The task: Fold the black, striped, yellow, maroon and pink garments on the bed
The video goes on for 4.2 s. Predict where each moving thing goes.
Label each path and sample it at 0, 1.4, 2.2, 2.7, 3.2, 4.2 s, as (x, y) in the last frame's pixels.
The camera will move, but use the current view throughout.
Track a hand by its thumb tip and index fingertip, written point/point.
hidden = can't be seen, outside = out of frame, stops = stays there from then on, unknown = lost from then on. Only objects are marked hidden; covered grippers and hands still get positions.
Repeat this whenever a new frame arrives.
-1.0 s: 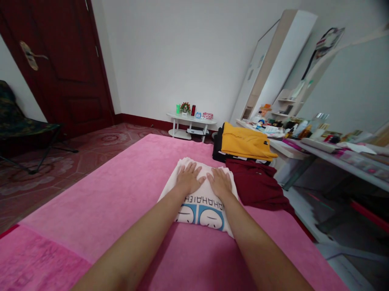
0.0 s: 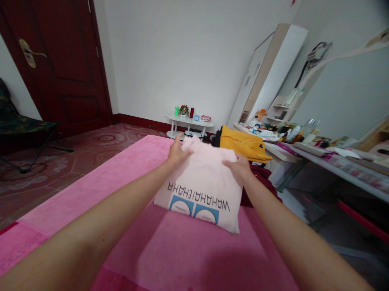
pale pink printed sweatshirt: (202, 184) (199, 182) (198, 183) (204, 183) (208, 173) (248, 184)
left hand: (191, 150)/(182, 134) (205, 201)/(208, 187) (177, 179)/(170, 171) (189, 184)/(194, 177) (220, 222)/(227, 216) (208, 207)/(215, 205)
right hand: (224, 160)/(228, 155) (217, 172)/(215, 168) (222, 183)/(228, 180) (220, 181)/(227, 176) (206, 183)/(209, 178) (263, 179)/(267, 182)

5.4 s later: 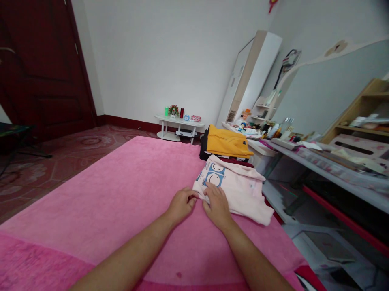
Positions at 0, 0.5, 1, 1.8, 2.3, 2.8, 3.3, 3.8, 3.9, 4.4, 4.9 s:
pale pink printed sweatshirt: (234, 189) (234, 187) (229, 182) (230, 187) (234, 184) (231, 179) (234, 183) stops
left hand: (194, 200)/(200, 199) (195, 193)/(196, 196) (195, 193)/(196, 188) (207, 177)/(200, 166) (213, 178)/(220, 170) (213, 186)/(212, 175) (203, 190)/(205, 180) (191, 199)/(196, 192) (192, 199)/(196, 192) (192, 196)/(196, 191) (191, 195)/(196, 191)
right hand: (207, 202)/(204, 197) (212, 187)/(210, 182) (213, 187)/(213, 178) unknown

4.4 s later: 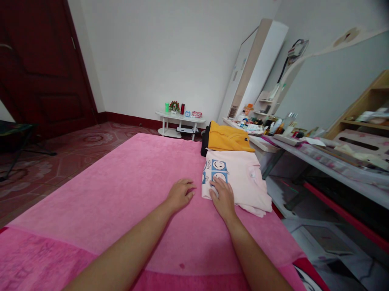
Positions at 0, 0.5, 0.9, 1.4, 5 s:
pale pink printed sweatshirt: (237, 179) (237, 179) (237, 179) (231, 178) (117, 144)
left hand: (194, 192)/(198, 187) (193, 191)/(197, 187) (193, 191)/(197, 187) (193, 189)/(197, 187) (64, 165)/(68, 153)
right hand: (213, 190)/(210, 182) (213, 189)/(210, 183) (213, 190)/(209, 184) (245, 180)/(254, 174) (185, 116)/(182, 110)

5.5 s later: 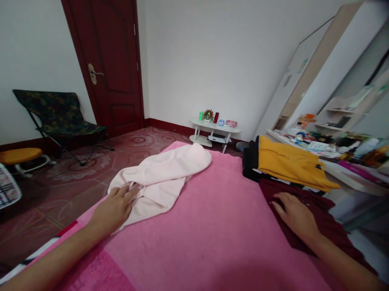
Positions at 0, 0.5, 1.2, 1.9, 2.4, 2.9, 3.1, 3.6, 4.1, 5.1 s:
pale pink printed sweatshirt: (159, 178) (161, 203) stops
maroon garment: (307, 220) (316, 229) (294, 237) outside outside outside (249, 276) (277, 215) (217, 245) (216, 257)
left hand: (132, 200)/(140, 187) (148, 206)/(152, 193) outside/(271, 246) (278, 212)/(314, 213) (247, 191)/(230, 167) outside/(242, 267) outside/(226, 287) (223, 170)/(227, 170) (138, 283)/(156, 274) (181, 285)/(194, 255)
right hand: (275, 203)/(274, 198) (291, 198)/(291, 206) (302, 238)/(303, 235) (282, 247)/(276, 218) (355, 177)/(350, 149) (262, 254)/(248, 221) (272, 266)/(266, 223) (322, 181)/(326, 170) (307, 257)/(294, 237) unknown

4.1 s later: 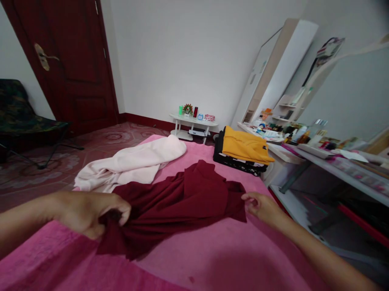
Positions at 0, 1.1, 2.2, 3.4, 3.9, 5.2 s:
maroon garment: (176, 204) (160, 211) (102, 155) (118, 163) stops
yellow sweatshirt: (246, 146) (246, 146) (246, 146) (242, 145) (213, 183) (184, 203)
left hand: (108, 232)/(125, 227) (151, 239)/(163, 219) (137, 178)/(135, 164) (181, 181)/(180, 174) (162, 167)/(166, 163) (144, 169)/(140, 174)

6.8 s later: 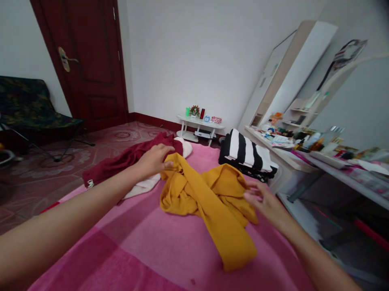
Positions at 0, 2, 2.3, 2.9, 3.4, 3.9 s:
yellow sweatshirt: (207, 200) (138, 148) (123, 165) (114, 175) stops
black and white striped garment: (248, 153) (248, 153) (248, 153) (244, 148) (243, 148) (217, 191)
left hand: (173, 162)/(176, 153) (105, 158)/(102, 147) (125, 181)/(129, 168) (194, 197)/(193, 183) (193, 196)/(193, 182) (189, 202)/(196, 197)
right hand: (245, 193)/(244, 185) (187, 122)/(187, 115) (206, 157)/(203, 153) (256, 158)/(263, 156) (244, 156)/(247, 158) (201, 238)/(195, 237)

